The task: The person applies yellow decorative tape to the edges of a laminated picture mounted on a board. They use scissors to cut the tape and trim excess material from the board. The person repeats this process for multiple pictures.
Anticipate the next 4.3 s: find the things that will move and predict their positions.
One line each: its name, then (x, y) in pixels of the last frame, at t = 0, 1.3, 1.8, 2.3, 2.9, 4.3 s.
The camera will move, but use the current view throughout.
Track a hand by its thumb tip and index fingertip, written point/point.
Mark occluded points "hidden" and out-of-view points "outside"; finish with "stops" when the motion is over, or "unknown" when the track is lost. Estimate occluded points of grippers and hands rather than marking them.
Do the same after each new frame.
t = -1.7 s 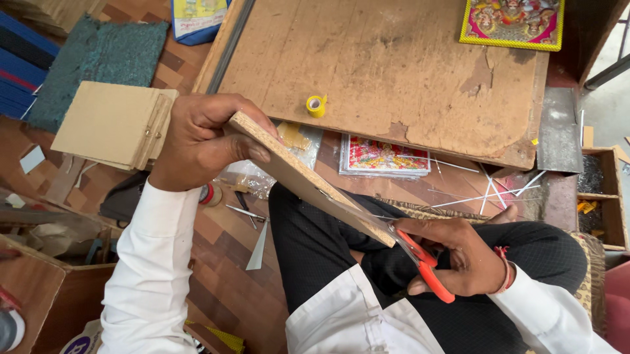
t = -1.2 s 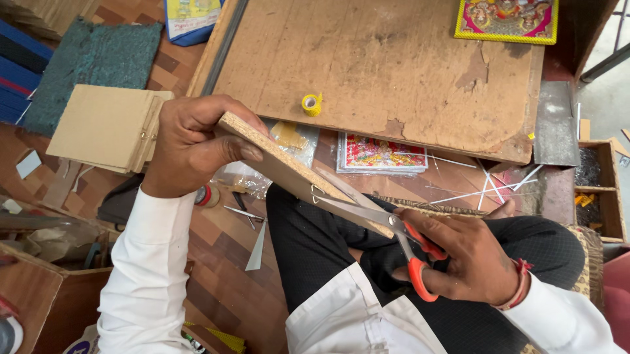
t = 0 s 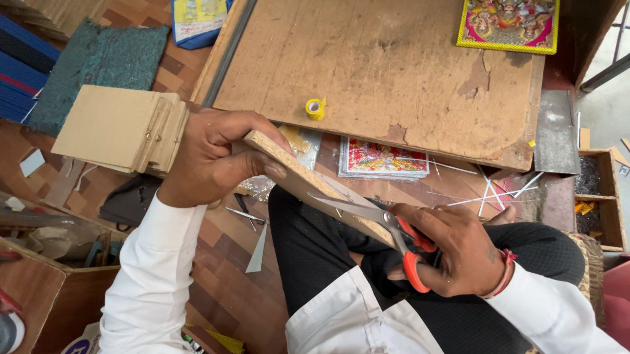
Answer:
board with laminated deity picture: (315, 191) (323, 208) (319, 208) (326, 214) (343, 93) (403, 110)
orange-handled scissors: (388, 218) (380, 215) (375, 213) (386, 210) (417, 190) (407, 190)
left hand: (280, 165)/(280, 150) (308, 188)/(316, 166) (314, 195)/(328, 176) (317, 192)/(329, 172) (320, 53)/(307, 51) (374, 174)/(362, 136)
right hand: (404, 269)/(398, 208) (385, 273)/(388, 202) (380, 270)/(384, 197) (388, 253)/(395, 196) (427, 206)/(424, 193) (442, 166)/(440, 176)

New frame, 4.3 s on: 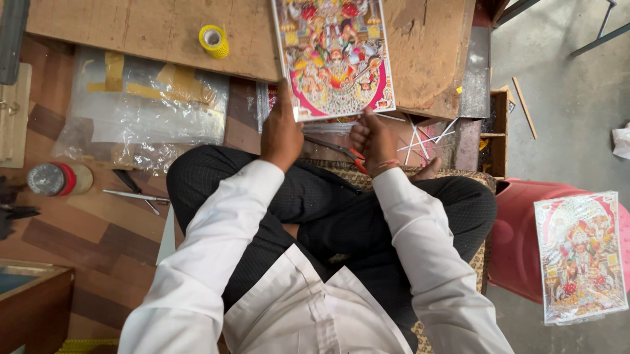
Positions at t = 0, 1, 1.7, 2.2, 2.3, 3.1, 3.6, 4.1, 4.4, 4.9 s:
yellow dotted tape roll: (214, 41) (212, 38) (219, 42) (339, 142) (337, 142) (272, 125) (281, 110) (284, 107) (284, 107) (279, 112)
left hand: (298, 122)/(280, 76) (230, 67)/(212, 44) (230, 50)/(225, 34) (321, 149)/(323, 133) (322, 150)/(322, 136) (293, 144)/(276, 139) (282, 131)/(273, 125) (282, 130)/(274, 125) (282, 130)/(274, 124) (287, 132)/(279, 124)
right hand: (368, 109)/(365, 120) (320, 129)/(351, 92) (348, 138)/(358, 123) (343, 137)/(339, 124) (342, 135)/(339, 129) (384, 125)/(383, 130) (391, 127)/(390, 135) (391, 127)/(390, 134) (392, 126)/(390, 133) (395, 122)/(396, 127)

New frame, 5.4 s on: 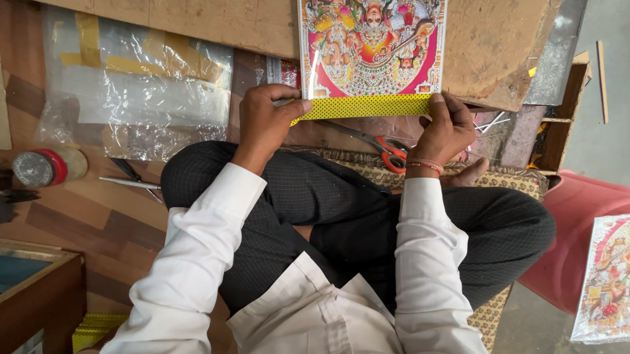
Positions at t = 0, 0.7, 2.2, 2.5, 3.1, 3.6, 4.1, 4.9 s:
orange-handled scissors: (375, 142) (375, 142) (375, 142) (375, 142) (370, 172) (332, 207) (330, 174) (331, 167)
yellow dotted tape roll: (289, 110) (289, 109) (298, 103) (314, 100) hidden hidden hidden hidden
left hand: (309, 104)/(299, 95) (306, 103)/(299, 95) (316, 82)/(314, 81) (328, 81)/(321, 58) (325, 76)/(339, 52) stops
right hand: (439, 96)/(441, 93) (438, 96)/(440, 92) (424, 101)/(441, 68) (417, 114)/(421, 100) (386, 169)/(380, 167) (341, 211)/(328, 194) (335, 180)/(326, 169) (329, 177)/(327, 158)

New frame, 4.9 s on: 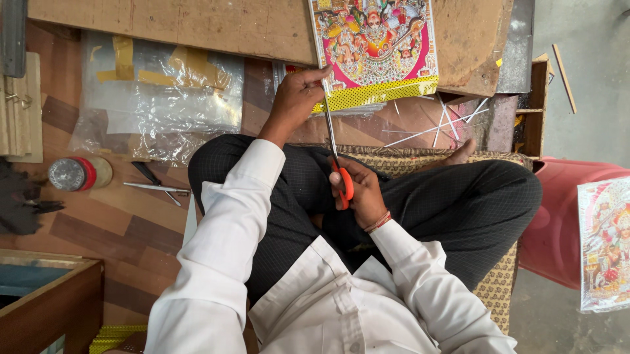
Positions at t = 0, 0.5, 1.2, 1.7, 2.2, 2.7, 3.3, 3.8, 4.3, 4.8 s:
board with laminated deity picture: (373, 26) (373, 26) (373, 26) (387, 18) (487, 26) (407, 82) (367, 64) (366, 69) (347, 76) (344, 71)
orange-handled scissors: (336, 160) (339, 166) (358, 146) (359, 142) (362, 137) stops
left hand: (320, 90)/(328, 68) (320, 86)/(329, 65) (247, 27)/outside (341, 67)/(340, 70) (412, 82)/(403, 61) (330, 39)/(323, 20) (295, 11)/(291, 24) (304, 13)/(299, 30) (313, 17)/(311, 32) (313, 9)/(303, 28)
right hand: (333, 175)/(329, 161) (338, 183)/(336, 170) (364, 157)/(360, 145) (353, 132)/(360, 115) (467, 88)/(468, 76) (439, 56)/(443, 40) (438, 30)/(435, 39) (444, 35)/(450, 35) (364, 32)/(375, 28) (371, 21)/(382, 7)

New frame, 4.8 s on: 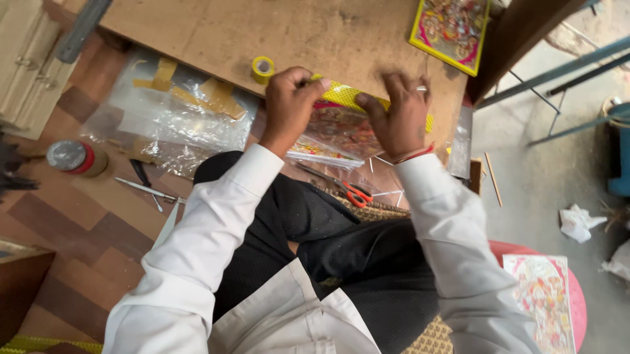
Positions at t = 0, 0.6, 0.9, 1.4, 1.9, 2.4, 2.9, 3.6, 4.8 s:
board with laminated deity picture: (349, 120) (355, 125) (353, 123) (355, 125) (352, 127) (333, 112) (278, 98) (268, 105) (362, 119)
left hand: (326, 80)/(315, 92) (316, 87)/(309, 98) (316, 86)/(311, 97) (307, 91)/(302, 103) (305, 97)/(301, 105) (284, 72)/(276, 74) (219, 64)/(224, 60) (195, 72)/(205, 77) (337, 89)/(334, 98)
right hand: (366, 98)/(375, 92) (386, 120)/(388, 121) (387, 116)/(399, 102) (330, 130)/(329, 103) (394, 143)/(390, 129) (392, 140)/(401, 124) (459, 202)/(461, 202) (425, 146)/(427, 142) (420, 127)/(424, 120)

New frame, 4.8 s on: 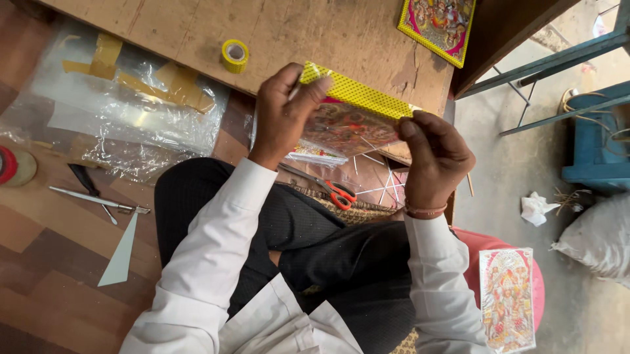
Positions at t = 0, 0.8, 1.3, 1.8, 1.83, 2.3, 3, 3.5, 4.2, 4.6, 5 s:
board with laminated deity picture: (349, 116) (556, 315) (533, 308) (535, 307) (535, 306) (539, 308) (546, 316) (546, 317) (608, 237) (381, 58) (314, 47)
left hand: (323, 81)/(317, 91) (561, 260)/(555, 247) (536, 266)/(526, 252) (539, 266)/(529, 254) (539, 266)/(530, 254) (549, 273)/(541, 259) (561, 284)/(555, 275) (558, 287)/(554, 280) (555, 174)/(534, 169) outside outside
right hand: (412, 127)/(416, 120) outside outside (610, 353)/outside (610, 352)/(620, 353) (629, 344)/outside (617, 352)/(626, 352) (618, 352)/(625, 351) outside (427, 167)/(430, 164) (417, 171)/(418, 168)

